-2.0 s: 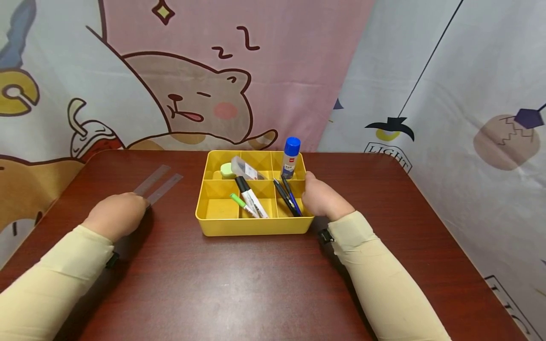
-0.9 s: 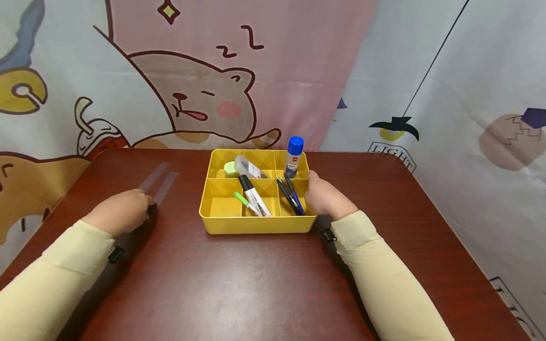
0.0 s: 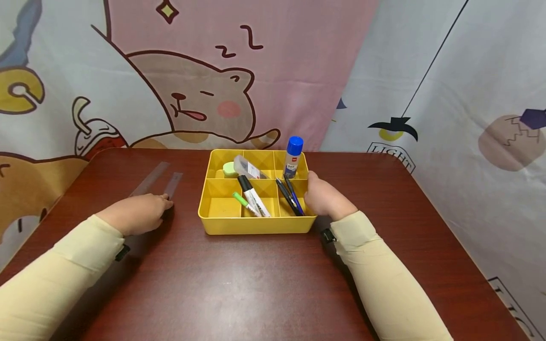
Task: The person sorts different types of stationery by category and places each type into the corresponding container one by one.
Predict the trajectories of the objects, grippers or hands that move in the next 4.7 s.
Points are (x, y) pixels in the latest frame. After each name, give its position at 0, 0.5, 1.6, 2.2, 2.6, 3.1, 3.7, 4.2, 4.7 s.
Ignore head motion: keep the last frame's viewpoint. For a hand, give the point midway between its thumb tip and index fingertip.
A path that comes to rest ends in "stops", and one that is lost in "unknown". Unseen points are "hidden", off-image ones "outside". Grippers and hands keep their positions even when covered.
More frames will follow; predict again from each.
clear plastic ruler: (171, 189) (171, 189) (171, 189) (171, 189) (171, 189) (171, 189) (173, 187) (172, 177) (183, 175)
left hand: (167, 213) (169, 211) (168, 212) (163, 222) (161, 222) (160, 223) (161, 214) (155, 196) (160, 183)

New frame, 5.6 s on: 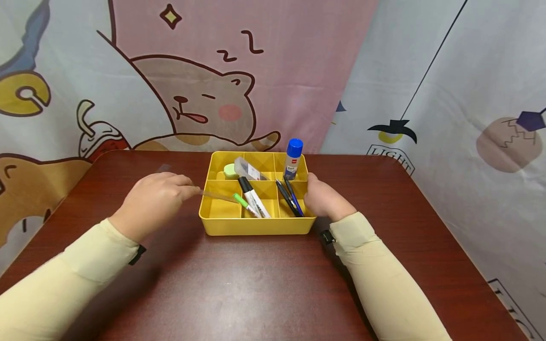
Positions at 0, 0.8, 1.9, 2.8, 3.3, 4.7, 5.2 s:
clear plastic ruler: (163, 169) (163, 169) (163, 169) (163, 169) (163, 169) (151, 182) (152, 183)
left hand: (192, 192) (203, 197) (180, 183) (148, 179) (143, 182) (141, 201) (140, 201)

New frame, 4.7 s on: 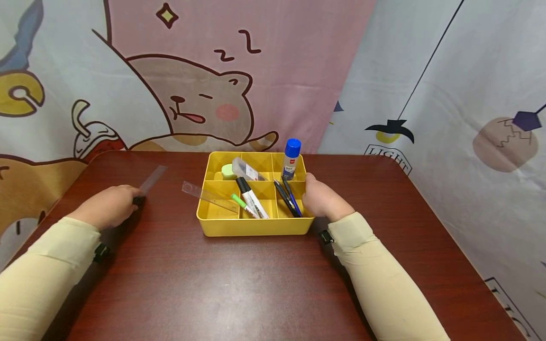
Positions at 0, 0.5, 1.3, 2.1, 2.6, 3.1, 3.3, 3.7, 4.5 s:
clear plastic ruler: (148, 184) (148, 184) (150, 184) (152, 185) (153, 185) (154, 186) (155, 187) stops
left hand: (138, 202) (137, 202) (140, 200) (142, 202) (148, 199) (147, 203) (141, 202) (140, 211) (139, 206)

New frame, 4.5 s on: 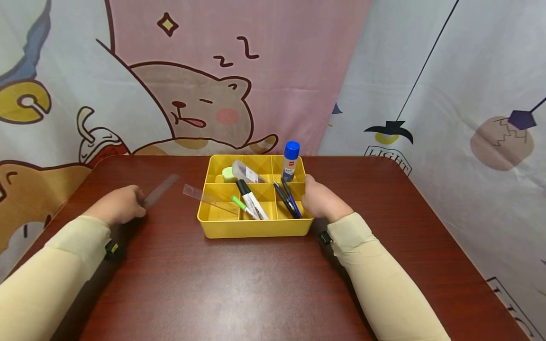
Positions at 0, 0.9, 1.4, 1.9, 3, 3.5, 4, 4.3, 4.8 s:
left hand: (142, 208) (139, 212) (141, 212) (146, 208) (178, 202) (177, 203) (188, 204) (187, 205) (180, 206)

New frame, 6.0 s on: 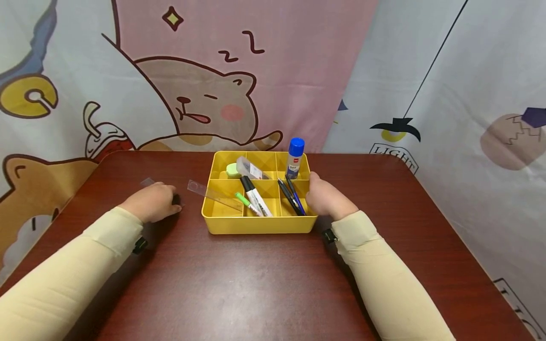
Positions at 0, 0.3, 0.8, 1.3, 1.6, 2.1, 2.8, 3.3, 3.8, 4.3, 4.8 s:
clear plastic ruler: (154, 187) (154, 186) (154, 185) (156, 187) (158, 187) (159, 188) (160, 184) (165, 173) (169, 171) (161, 160) (178, 162)
left hand: (177, 205) (177, 203) (178, 202) (178, 205) (178, 204) (183, 203) (173, 198) (159, 184) (155, 175) (138, 161) (150, 163)

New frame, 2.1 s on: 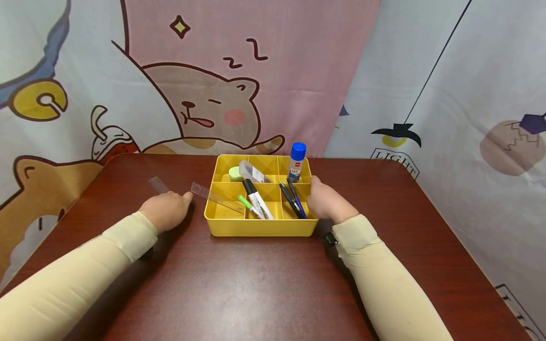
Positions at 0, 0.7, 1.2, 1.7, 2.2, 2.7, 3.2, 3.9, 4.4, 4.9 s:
clear plastic ruler: (163, 189) (164, 186) (169, 175) (173, 173) (166, 162) (182, 165) (196, 175) (208, 180) (212, 188) (213, 196)
left hand: (186, 205) (177, 199) (163, 186) (160, 177) (144, 163) (155, 165) (170, 172) (184, 176) (190, 180) (195, 187)

